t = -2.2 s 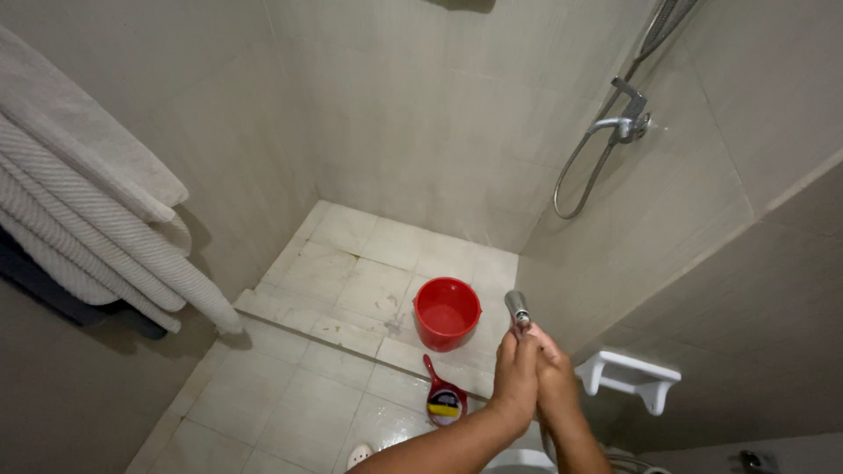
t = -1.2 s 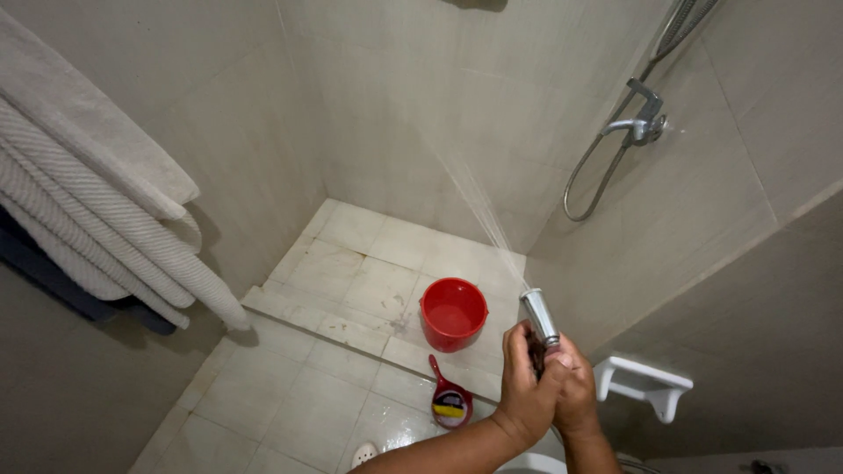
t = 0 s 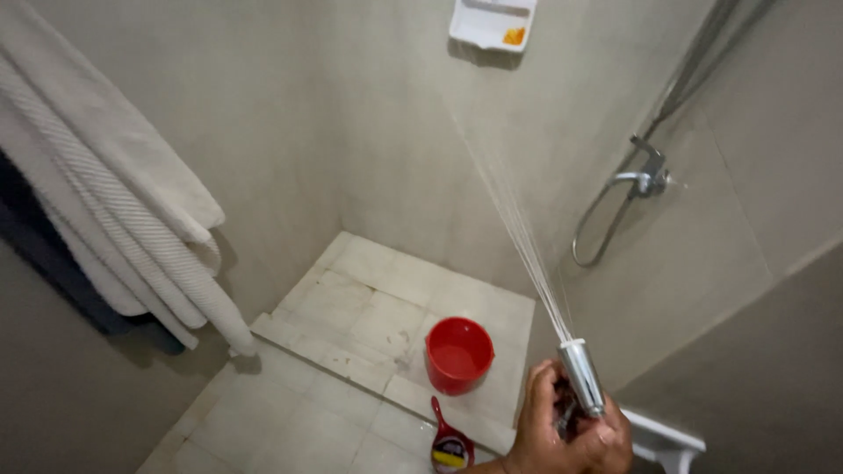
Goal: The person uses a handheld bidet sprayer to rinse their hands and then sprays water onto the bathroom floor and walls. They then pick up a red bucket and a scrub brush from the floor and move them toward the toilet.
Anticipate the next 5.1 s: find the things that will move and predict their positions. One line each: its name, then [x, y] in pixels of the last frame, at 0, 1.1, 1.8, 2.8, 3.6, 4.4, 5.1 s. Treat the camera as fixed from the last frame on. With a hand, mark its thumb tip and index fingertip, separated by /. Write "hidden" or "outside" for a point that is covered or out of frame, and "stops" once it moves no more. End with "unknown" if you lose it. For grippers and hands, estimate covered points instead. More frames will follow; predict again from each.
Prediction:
chrome handheld bidet sprayer: [585, 386] [553, 337] [553, 341] [552, 343] [521, 334] [552, 347] [531, 342]
left hand: [602, 431]/[571, 364] [580, 382]/[555, 332] [584, 384]/[560, 337] [579, 379]/[552, 338] [539, 362]/[532, 349] [581, 382]/[543, 354] [558, 372]/[536, 359]
right hand: [589, 406]/[570, 369] [570, 372]/[548, 338] [576, 375]/[547, 339] [570, 373]/[543, 344] [542, 362]/[522, 349] [573, 375]/[538, 363] [551, 366]/[525, 360]

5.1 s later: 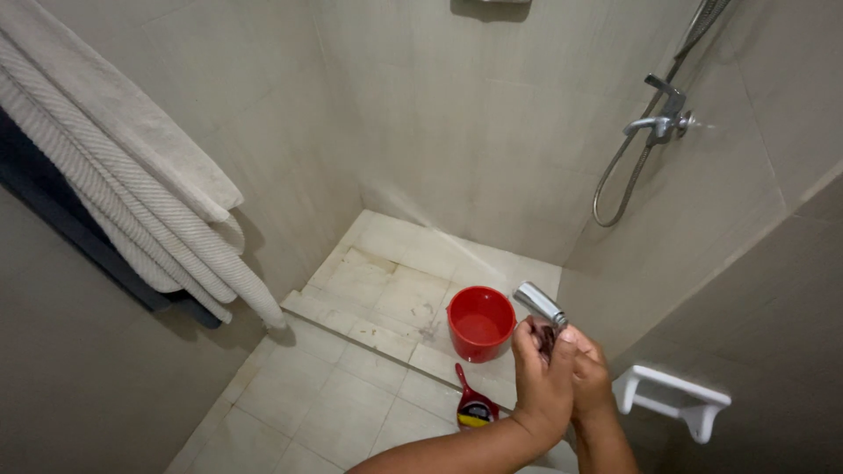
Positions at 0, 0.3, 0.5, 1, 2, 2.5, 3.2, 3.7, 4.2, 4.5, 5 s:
chrome handheld bidet sprayer: [545, 308] [544, 307] [525, 311] [543, 313] [557, 315] [595, 323] [664, 352] [675, 371] [641, 393] [661, 408] outside
left hand: [569, 337]/[550, 325] [567, 334]/[549, 322] [546, 333]/[534, 331] [563, 341]/[540, 326] [571, 348]/[560, 334] [599, 359]/[587, 337] [648, 390]/[641, 358] [660, 406]/[655, 377] [641, 407]/[639, 419] [655, 418]/[648, 432] [655, 461]/outside
right hand: [567, 332]/[541, 327] [566, 334]/[541, 322] [547, 339]/[530, 334] [559, 341]/[536, 332] [574, 347]/[559, 333] [598, 358]/[584, 346] [644, 385]/[638, 366] [658, 403]/[653, 383] [638, 427]/[622, 411] [652, 444]/[632, 422] outside

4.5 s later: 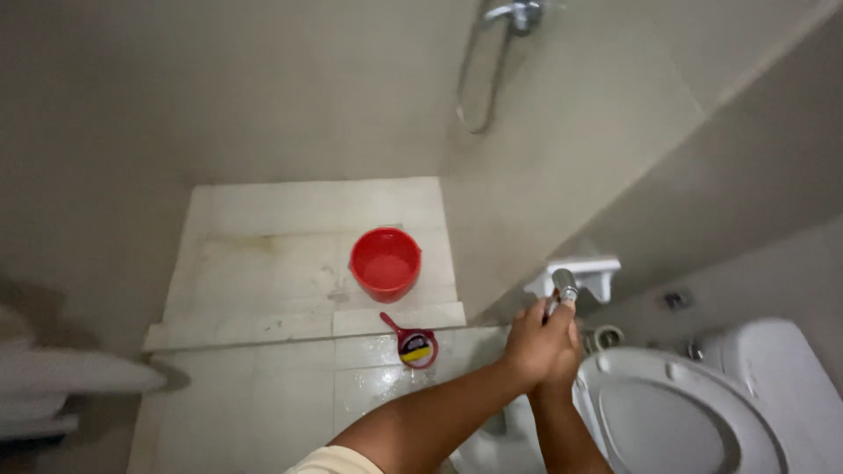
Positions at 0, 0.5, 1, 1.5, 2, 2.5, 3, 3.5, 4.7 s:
chrome handheld bidet sprayer: [564, 287] [607, 348] [690, 416] outside [806, 425] [690, 369] [689, 339] [652, 321] [656, 313]
left hand: [568, 302]/[561, 311] [578, 336]/[580, 362] [631, 396]/[623, 378] [742, 444]/[738, 423] [705, 379]/[714, 389] [657, 334]/[662, 339] [642, 328]/[644, 319] [647, 303]/[636, 306] [633, 303]/[628, 314]
right hand: [563, 317]/[544, 305] [570, 354]/[578, 349] [658, 397]/[668, 393] outside [791, 413]/[814, 407] [665, 367]/[671, 355] [656, 335]/[671, 331] [630, 320]/[643, 319] [638, 318]/[638, 322]

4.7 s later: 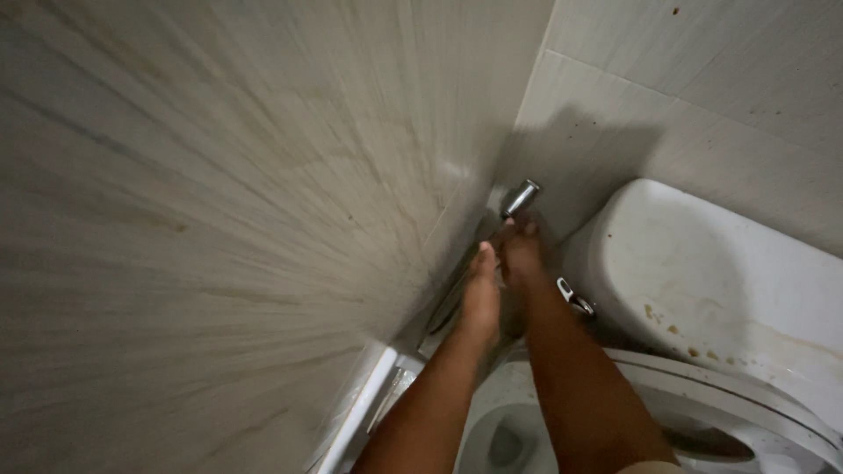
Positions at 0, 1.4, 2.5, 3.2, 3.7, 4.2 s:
chrome handheld bidet sprayer: [518, 203] [473, 143] [473, 143] [473, 143] hidden hidden
left hand: [483, 247]/[494, 242] [421, 442]/[425, 422] outside outside outside outside
right hand: [508, 221]/[513, 220] [455, 447]/[435, 438] outside outside outside [348, 466]/[354, 458]

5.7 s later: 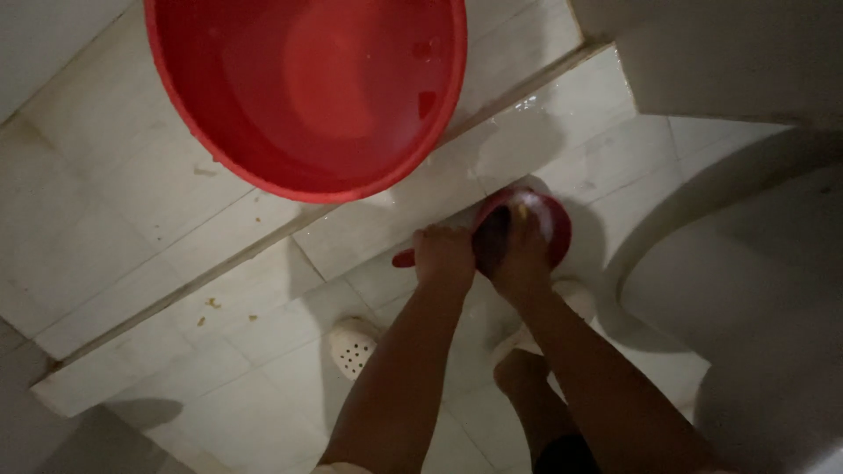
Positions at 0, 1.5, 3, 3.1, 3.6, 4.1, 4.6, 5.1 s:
small red water dipper with handle: [522, 234] [538, 257] hidden hidden hidden hidden hidden hidden
black scrub brush with yellow bristles: [498, 233] [515, 247] hidden hidden hidden hidden hidden hidden
left hand: [462, 248]/[455, 249] [480, 287]/[471, 280] unknown
right hand: [511, 234]/[529, 204] [491, 269]/[511, 236] unknown

